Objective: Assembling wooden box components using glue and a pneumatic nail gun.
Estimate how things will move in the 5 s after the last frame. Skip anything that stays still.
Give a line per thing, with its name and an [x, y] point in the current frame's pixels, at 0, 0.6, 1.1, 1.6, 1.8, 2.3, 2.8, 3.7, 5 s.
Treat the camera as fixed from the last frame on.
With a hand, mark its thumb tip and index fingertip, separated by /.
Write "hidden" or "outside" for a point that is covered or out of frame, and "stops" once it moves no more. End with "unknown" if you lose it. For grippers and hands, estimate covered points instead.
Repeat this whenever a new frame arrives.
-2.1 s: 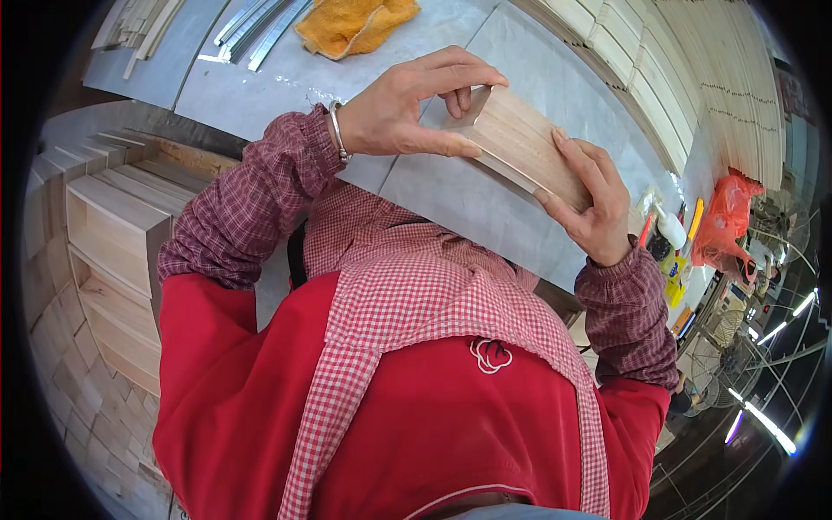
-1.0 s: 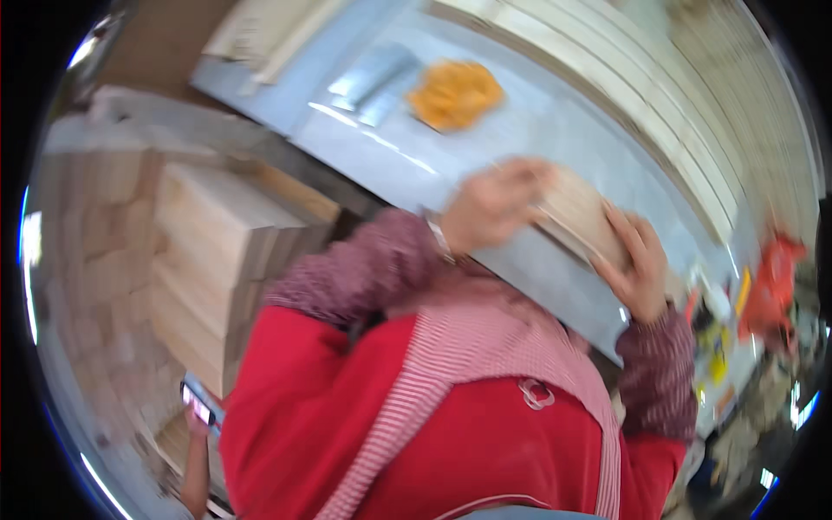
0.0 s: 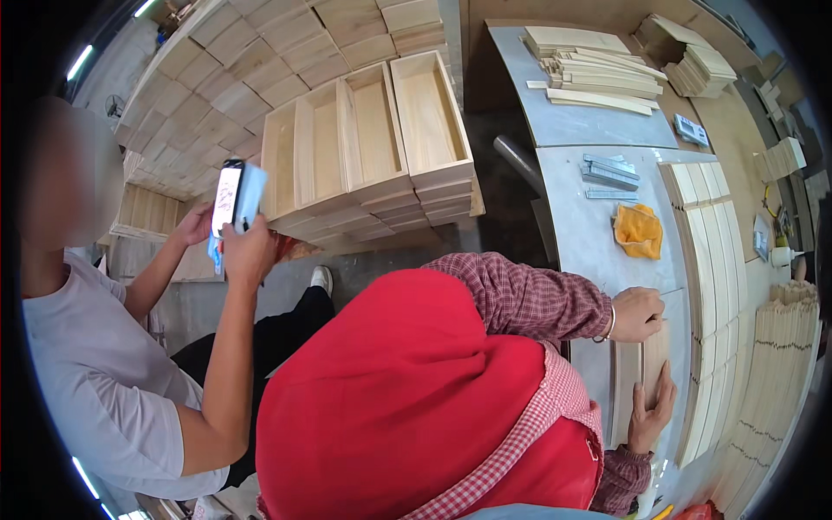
rectangular wooden box frame: [642, 377] [641, 390] [642, 389] [641, 393] [638, 392] [650, 395] [650, 405] [643, 383] [639, 363]
yellow pneumatic nail gun: hidden outside outside [620, 517] [620, 519] hidden hidden [715, 384] [698, 383]
left hand: [654, 322]/[646, 322] [646, 318]/[638, 317] [646, 323]/[643, 321] [651, 324]/[645, 323] [653, 323]/[646, 324] [664, 326]/[656, 328] [666, 333]/[660, 335] [654, 335]/[652, 333] [664, 330]/[655, 328]
right hand: [640, 389]/[665, 363] outside outside [646, 474]/[652, 478] [665, 419]/[671, 421] [659, 312]/[665, 312] [665, 321]/[668, 325] [675, 436]/[682, 428] [660, 435]/[672, 422]

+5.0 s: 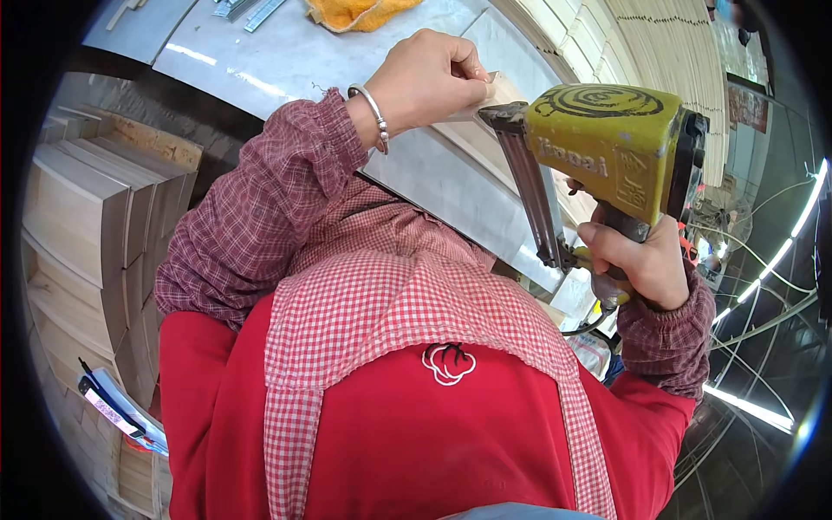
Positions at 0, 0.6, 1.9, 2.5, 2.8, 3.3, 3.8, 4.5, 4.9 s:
yellow pneumatic nail gun: [605, 169] [605, 166] [603, 273] [610, 273] stops
white glue bottle with red nozzle: [571, 255] [571, 255] [571, 255] [572, 255] [573, 257] [588, 183] [542, 147] [566, 117] [575, 107]
left hand: [485, 88]/[469, 92] [487, 87]/[475, 91] [457, 81]/[441, 52] [434, 72]/[413, 62] [428, 74]/[413, 58] [393, 79]/[398, 68] [396, 93]/[405, 80] [394, 98]/[405, 85] unknown
right hand: [586, 238]/[590, 208] [586, 230]/[587, 217] [579, 281]/[588, 287] [566, 260]/[581, 260] [561, 266]/[574, 262] [616, 196]/[606, 174] [575, 148]/[569, 127] [592, 119]/[593, 107] [600, 111]/[598, 102]

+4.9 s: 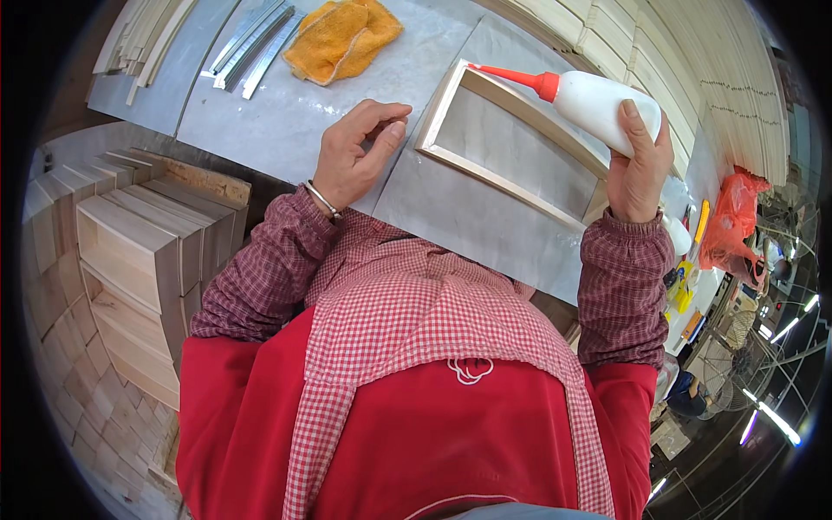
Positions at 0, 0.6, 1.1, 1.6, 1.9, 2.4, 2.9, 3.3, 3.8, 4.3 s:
white glue bottle with red nozzle: [597, 104] [640, 174] [662, 226] [653, 247] [644, 266] [625, 248] [562, 176] [600, 222] [629, 279] [649, 289]
right hand: [628, 104]/[630, 92] [670, 181]/[674, 170] [685, 238]/[689, 231] [677, 260]/[682, 250] [667, 280]/[673, 269] [652, 267]/[657, 246] [596, 189]/[605, 160] [628, 237]/[642, 216] [652, 294]/[660, 283] [666, 307]/[667, 300]

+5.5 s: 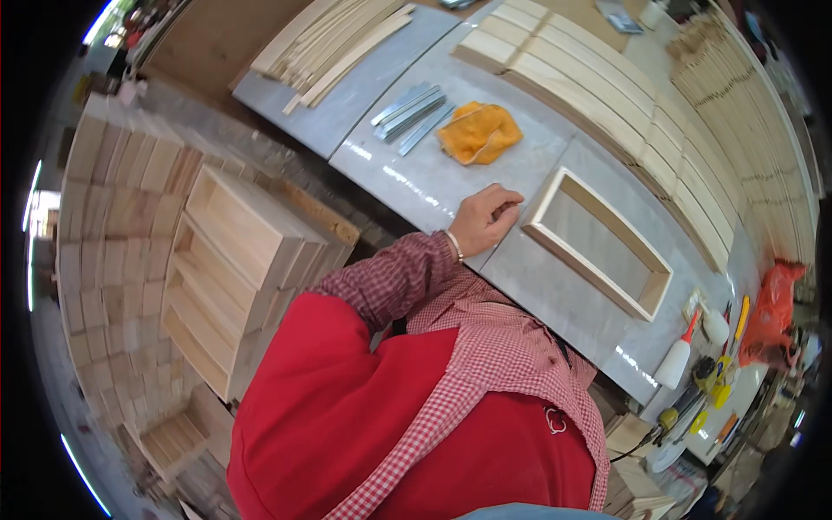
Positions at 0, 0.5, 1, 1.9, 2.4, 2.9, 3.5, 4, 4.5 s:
flat wooden panel: hidden [719, 314] [643, 314] [628, 228] [625, 249] [623, 257] [627, 262] [636, 260] [636, 257]
left hand: [515, 212]/[521, 203] [603, 263]/[618, 226] [616, 333]/[656, 286] [604, 262]/[648, 221] [610, 278]/[651, 252] [596, 275]/[638, 254] [594, 278]/[637, 253] [591, 280]/[635, 251] [587, 281]/[631, 247]
right hand: outside/[666, 517] [699, 385]/[724, 360] [644, 339]/[652, 298] [659, 335]/[666, 324] [640, 325]/[647, 312] [639, 324]/[646, 315] [635, 324]/[645, 319] [640, 313]/[653, 302] [641, 305]/[658, 292]

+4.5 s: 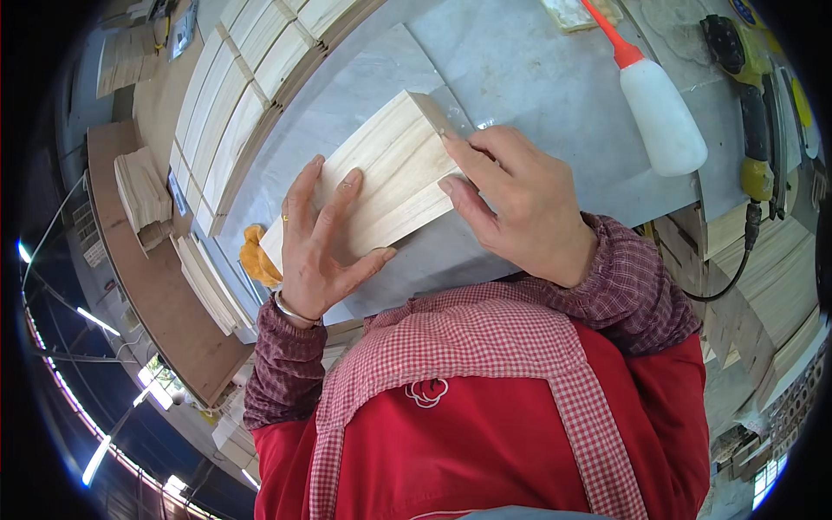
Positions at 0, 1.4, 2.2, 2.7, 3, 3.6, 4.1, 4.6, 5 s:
yellow pneumatic nail gun: [749, 88] [749, 88] [749, 88] [749, 88] [749, 88] [748, 68] [761, 63] [681, 21] [598, 42]
left hand: [391, 251]/[359, 175] [431, 224]/[385, 134] unknown
right hand: [465, 177]/[451, 139] [504, 186]/[489, 155] [497, 187]/[484, 171] [497, 187]/[484, 171] [499, 190]/[482, 171] [745, 135]/[762, 108] [717, 73]/[725, 48] [667, 129]/[670, 90] [559, 191]/[568, 130]

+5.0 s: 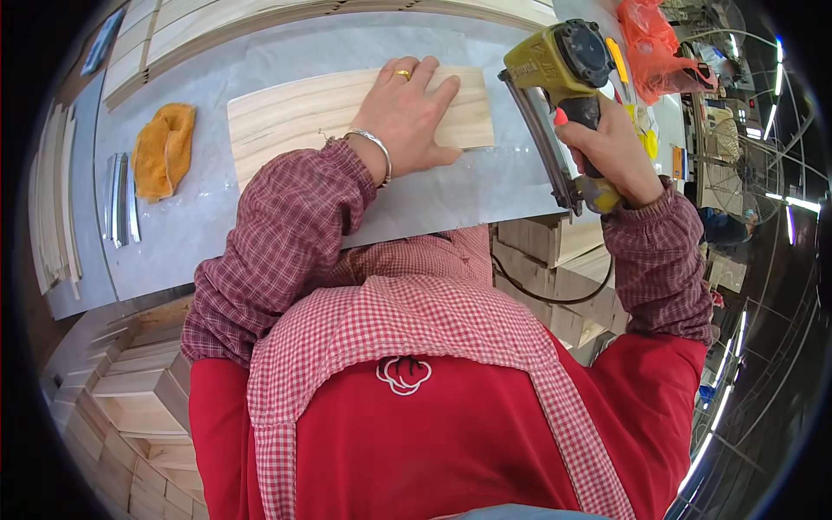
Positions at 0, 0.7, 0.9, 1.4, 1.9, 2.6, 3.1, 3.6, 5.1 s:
yellow pneumatic nail gun: [562, 97] [547, 73] [559, 73] [567, 79] [563, 85] [571, 117] [570, 120] [582, 169] [563, 180]
right hand: [567, 133]/[562, 117] [554, 104]/[562, 113] [559, 104]/[568, 116] [571, 116]/[577, 124] [568, 124]/[571, 128] [576, 159]/[568, 147] [575, 162]/[568, 148] [579, 211]/[569, 197] [557, 223]/[551, 200]

